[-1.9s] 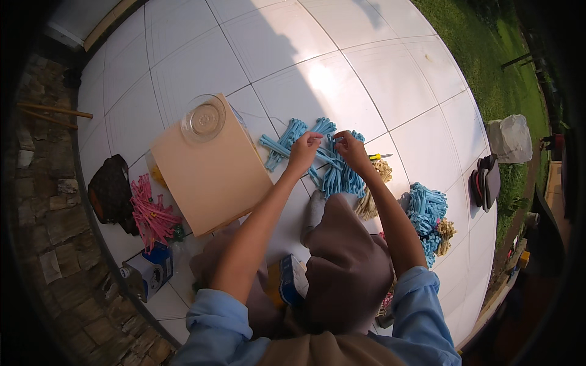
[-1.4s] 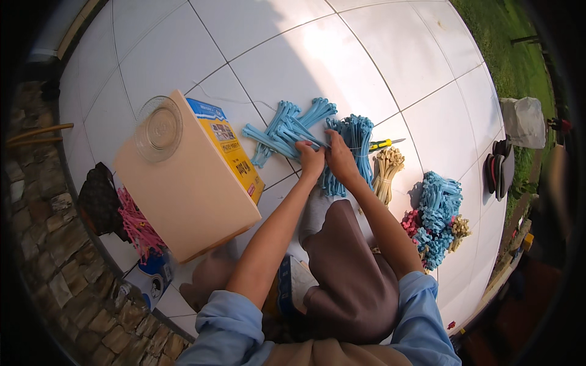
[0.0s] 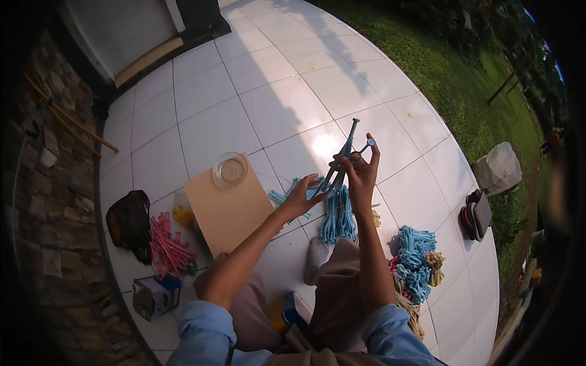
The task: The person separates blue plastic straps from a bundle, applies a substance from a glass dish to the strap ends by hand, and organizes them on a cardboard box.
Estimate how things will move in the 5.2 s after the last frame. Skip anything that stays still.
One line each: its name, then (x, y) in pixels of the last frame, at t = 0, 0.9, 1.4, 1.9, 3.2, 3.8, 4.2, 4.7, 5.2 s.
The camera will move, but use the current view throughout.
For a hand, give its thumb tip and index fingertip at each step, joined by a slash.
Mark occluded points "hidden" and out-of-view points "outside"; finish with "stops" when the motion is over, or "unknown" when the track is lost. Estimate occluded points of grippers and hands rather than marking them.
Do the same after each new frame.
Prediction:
small bunch of blue plastic straps: (341, 161) (352, 172) (324, 179) (330, 189) (345, 180) (312, 173) (314, 158) (315, 160) (313, 187)
left hand: (325, 196)/(315, 176) (323, 185)/(319, 175) (305, 164)/(304, 171) (324, 172)/(324, 168) (325, 197)/(306, 173) (316, 174)/(320, 174) (303, 182)/(302, 166) (308, 186)/(309, 164) (323, 192)/(320, 182)
right hand: (342, 158)/(367, 137) (380, 153)/(390, 140) (382, 166)/(374, 151) (325, 191)/(339, 155) (341, 172)/(355, 150) (329, 174)/(359, 160) (347, 187)/(358, 159) (327, 189)/(349, 157) (328, 190)/(345, 151)

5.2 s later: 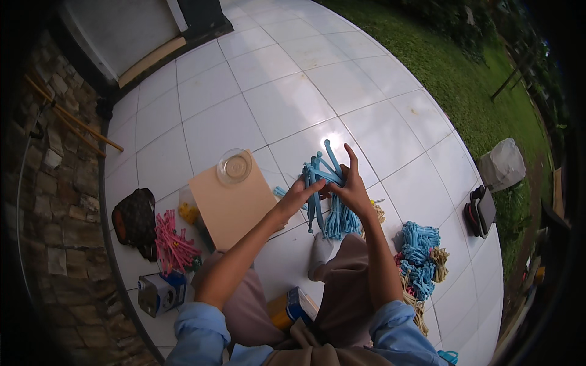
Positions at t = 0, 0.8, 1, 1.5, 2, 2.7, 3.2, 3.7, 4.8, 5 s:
small bunch of blue plastic straps: (318, 181) (284, 211) (281, 215) (281, 190) (232, 188) (216, 171) (206, 199) (201, 206) (211, 223) (210, 219)
left hand: (327, 186)/(324, 177) (302, 204)/(299, 205) (296, 191)/(299, 199) (269, 164)/(282, 168) (225, 182)/(230, 171) (189, 185)/(192, 181) (205, 209)/(193, 188) (200, 213)/(194, 189) (212, 226)/(200, 212) (217, 222)/(205, 210)
right hand: (332, 185)/(349, 146) (367, 176)/(371, 163) (334, 193)/(338, 171) (305, 188)/(307, 171) (245, 194)/(248, 162) (259, 180)/(266, 150) (223, 208)/(225, 167) (219, 218)/(219, 169) (230, 201)/(240, 160) (228, 206)/(236, 167)

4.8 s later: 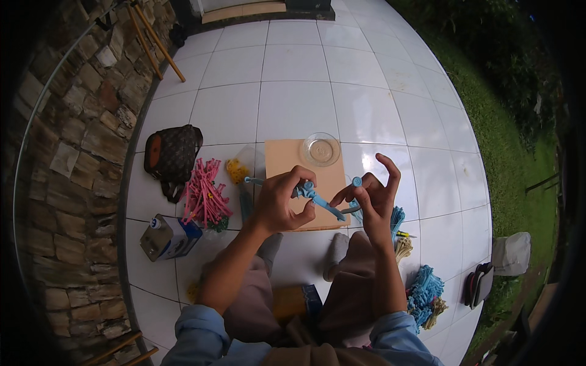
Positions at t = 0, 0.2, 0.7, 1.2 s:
small bunch of blue plastic straps: (318, 199) (316, 195) (321, 185) (321, 189)
left hand: (313, 202)/(309, 183) (319, 200)/(312, 183) (301, 184)/(301, 170) (317, 184)/(315, 172)
right hand: (355, 187)/(377, 153) (347, 190)/(368, 157) (373, 167)/(388, 145) (321, 194)/(327, 161)

